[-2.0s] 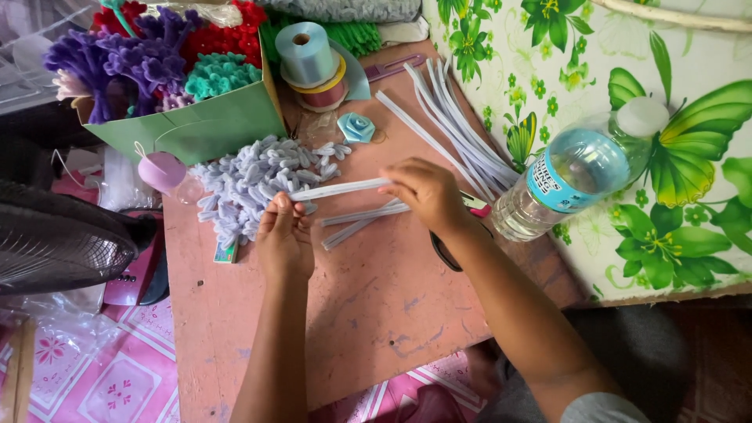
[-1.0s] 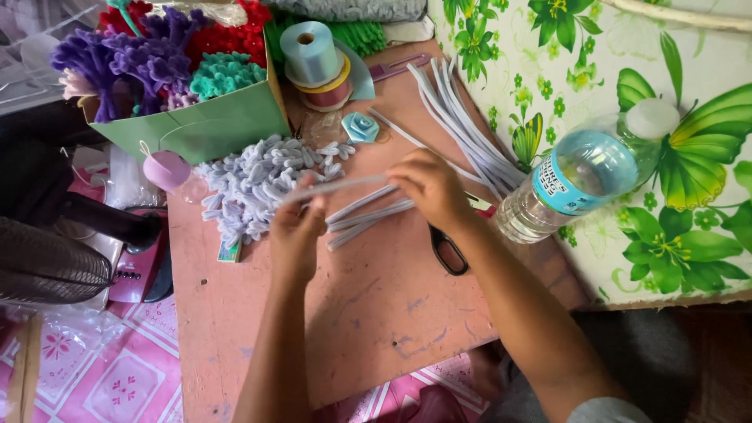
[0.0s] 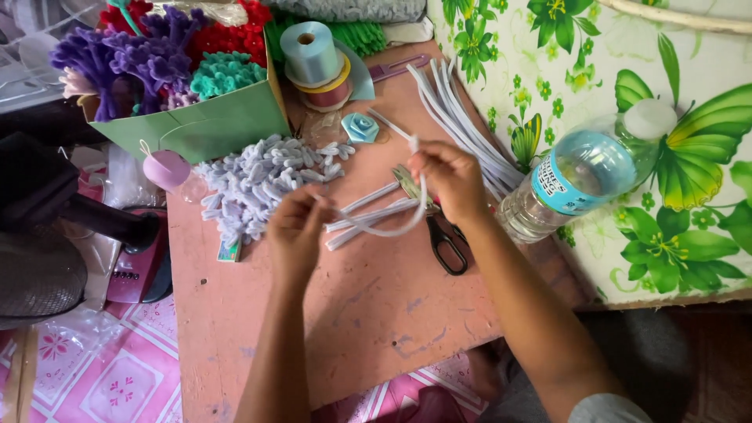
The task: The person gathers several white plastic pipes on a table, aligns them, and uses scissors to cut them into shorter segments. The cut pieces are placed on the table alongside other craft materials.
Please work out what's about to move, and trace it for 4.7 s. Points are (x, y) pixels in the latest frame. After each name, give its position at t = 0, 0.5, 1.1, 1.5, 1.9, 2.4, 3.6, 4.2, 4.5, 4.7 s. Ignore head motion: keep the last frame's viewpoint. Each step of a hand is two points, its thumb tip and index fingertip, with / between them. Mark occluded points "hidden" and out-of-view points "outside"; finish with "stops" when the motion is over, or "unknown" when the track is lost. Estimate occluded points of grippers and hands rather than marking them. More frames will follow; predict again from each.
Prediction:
white pipe cleaner: (385, 233) (367, 225) (385, 230) (401, 221) (371, 191) (341, 189) (371, 210) (368, 216) stops
white pipe cleaner: (399, 130) (399, 130) (399, 130) (399, 130) (399, 130) (399, 130) (423, 152) (342, 194) (329, 184) (317, 184)
left hand: (327, 200)/(321, 191) (352, 211)/(347, 201) (325, 204)/(329, 201) (337, 206)/(342, 204) (313, 200)/(319, 200) (294, 197)/(299, 198) (332, 212)/(329, 208) (290, 194)/(290, 179) (232, 200)/(242, 180) (218, 203)/(217, 182)
right hand: (416, 158)/(413, 160) (361, 213)/(354, 207) (401, 174)/(385, 176) (354, 222)/(347, 200) (374, 195)/(371, 191) (388, 182)/(385, 177) (451, 168)/(449, 167) (383, 189)/(384, 186) (395, 178)/(392, 175) (401, 172)/(402, 165)

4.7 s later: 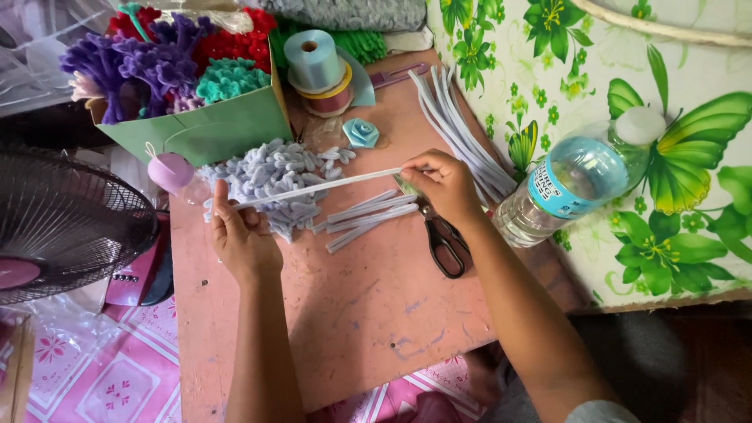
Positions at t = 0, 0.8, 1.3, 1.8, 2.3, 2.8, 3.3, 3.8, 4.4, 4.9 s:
white pipe cleaner: (317, 187) (361, 174) (369, 247) (372, 253) (374, 255) (379, 240) (394, 217) (359, 192) (354, 203) (364, 244)
left hand: (219, 205)/(218, 184) (271, 196)/(268, 184) (347, 213)/(340, 202) (346, 212)/(341, 203) (347, 213)/(342, 205) (329, 208)/(330, 208) (333, 206)/(339, 209) (303, 200)/(309, 200) (300, 201)/(305, 203) (316, 244)/(320, 254)
right hand: (399, 175)/(401, 168) (415, 164)/(407, 148) (356, 217)/(350, 203) (356, 216)/(348, 209) (355, 221)/(348, 211) (378, 195)/(368, 201) (358, 217)/(355, 207) (383, 192)/(386, 184) (387, 208)/(385, 196) (407, 246)/(406, 238)

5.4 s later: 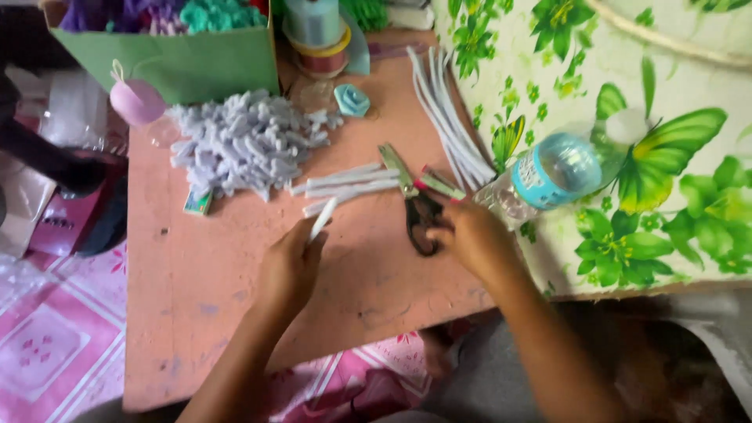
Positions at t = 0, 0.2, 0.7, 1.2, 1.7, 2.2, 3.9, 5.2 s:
black-handled scissors: (412, 200) (412, 197) (402, 196) (341, 260) (355, 249) (366, 239) (461, 189) (380, 262)
white pipe cleaner: (353, 188) (353, 188) (353, 188) (353, 188) (353, 188) (353, 188) (353, 188) (318, 170)
white pipe cleaner: (320, 223) (301, 216) (282, 209) (280, 205) (315, 229) (327, 222) (346, 237) (439, 226)
left hand: (324, 238)/(324, 221) (314, 227)/(322, 214) (299, 219)/(326, 223) (305, 229)/(324, 236) (334, 253)/(344, 257) (334, 246)/(343, 258) (335, 260)/(334, 257) (314, 185)/(320, 174)
right hand: (433, 235)/(444, 222) (418, 239)/(438, 225) (394, 242)/(395, 241) (385, 299)/(355, 318) (406, 289)/(362, 310) (384, 275)/(375, 298) (460, 246)/(427, 225) (376, 309)/(373, 303)

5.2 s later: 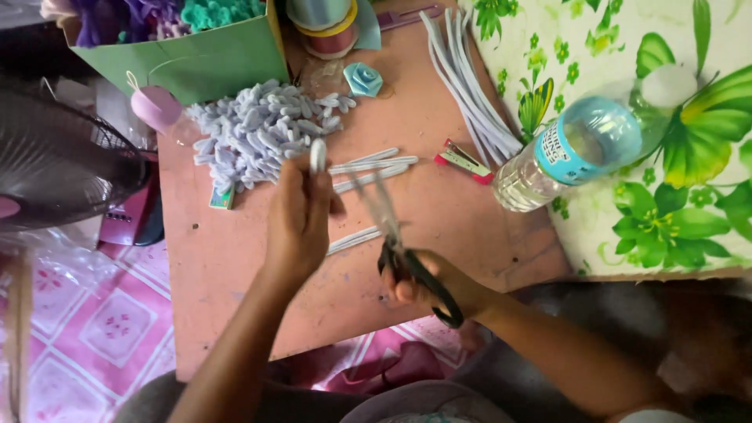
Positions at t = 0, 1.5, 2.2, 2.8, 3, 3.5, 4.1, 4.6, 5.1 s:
black-handled scissors: (395, 247) (459, 172) (459, 169) (446, 179) (443, 182) (390, 242) (397, 226) (397, 226) (457, 171)
white pipe cleaner: (367, 157) (367, 157) (367, 157) (383, 127) (391, 104) (329, 187) (379, 211) (379, 209) (380, 216)
white pipe cleaner: (317, 162) (386, 219) (388, 245) stops
left hand: (320, 175)/(326, 164) (380, 240)/(387, 212) (397, 163)/(393, 159) (375, 131)/(386, 115) (372, 112)/(387, 93) (330, 189)/(348, 175) (369, 233)/(378, 212) (364, 233)/(373, 211) (362, 237)/(371, 209)
right hand: (393, 293)/(391, 286) (446, 209)/(439, 237) (436, 193)/(433, 212) (426, 203)/(426, 215) (423, 208)/(424, 221) (407, 282)/(390, 299) (408, 261)/(392, 286) (417, 261)/(399, 288) (443, 205)/(444, 226)

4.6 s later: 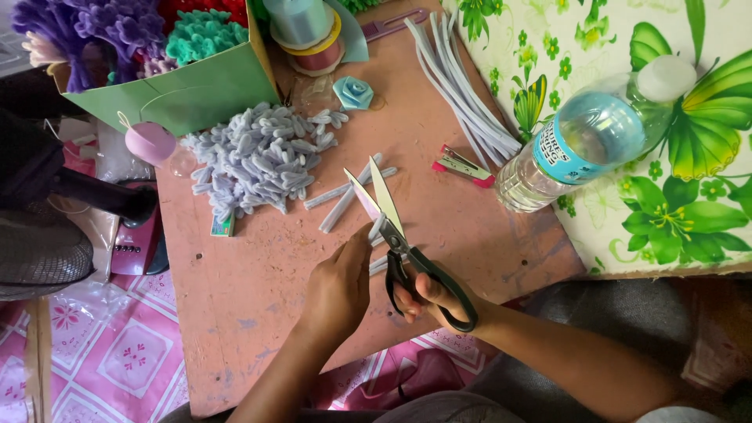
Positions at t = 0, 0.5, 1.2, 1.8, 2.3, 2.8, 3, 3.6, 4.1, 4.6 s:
black-handled scissors: (397, 243) (454, 182) (441, 187) (383, 264) (401, 235) (430, 216) (462, 170) (451, 165) (389, 254) (404, 231)
white pipe cleaner: (375, 231) (377, 238) (383, 253) (383, 253) (383, 253) (383, 253) (383, 253) (383, 253) (383, 253) hidden
white pipe cleaner: (348, 195) (348, 195) (365, 158) (320, 217) (379, 231) (373, 230) (387, 233) (378, 250) stops
white pipe cleaner: (347, 189) (347, 189) (347, 189) (347, 189) (347, 189) (347, 189) (347, 189) (359, 167) (311, 207) (383, 233)
left hand: (365, 253)/(372, 230) (363, 256)/(370, 227) (366, 168)/(354, 166) (326, 221)/(322, 213) (367, 252)/(368, 241) (357, 253)/(360, 244) (370, 252)/(369, 231) (352, 182)/(348, 183) (311, 218)/(331, 217) (379, 256)/(381, 265)
right hand: (420, 279)/(405, 306) (442, 218)/(446, 238) (422, 212)/(427, 228) (402, 301)/(397, 324) (419, 275)/(399, 296) (450, 244)/(429, 278) (459, 208)/(443, 232) (442, 197)/(434, 230) (416, 287)/(404, 316) (442, 261)/(398, 299)

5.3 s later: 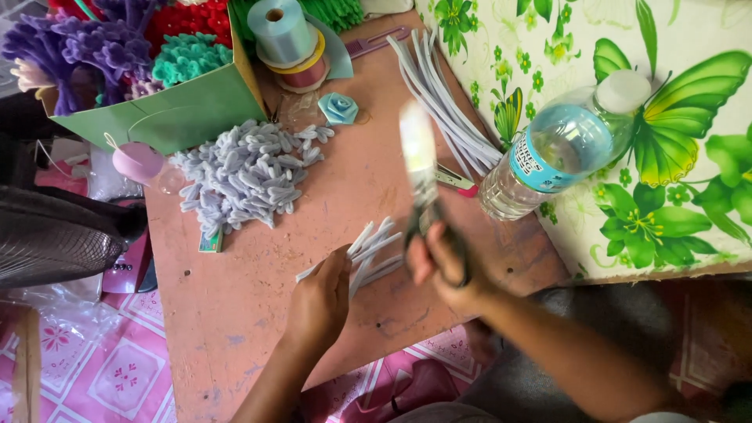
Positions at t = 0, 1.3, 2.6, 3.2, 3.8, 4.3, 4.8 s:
black-handled scissors: (425, 206) (401, 204) stops
short white pipe cleaner piece: hidden (376, 265) (390, 227) (369, 261) (366, 250) (371, 244) (394, 210)
left hand: (346, 267)/(352, 249) (374, 267)/(393, 275) (342, 257)/(345, 242) (371, 262)/(369, 254) (338, 251)/(341, 248) (348, 252)/(349, 249) (362, 260)/(354, 256)
right hand: (428, 238)/(423, 271) (388, 226)/(388, 227) (424, 207)/(423, 200) (369, 260)/(364, 255) (373, 254)/(371, 236) (392, 238)/(393, 233) (399, 231)/(397, 224)

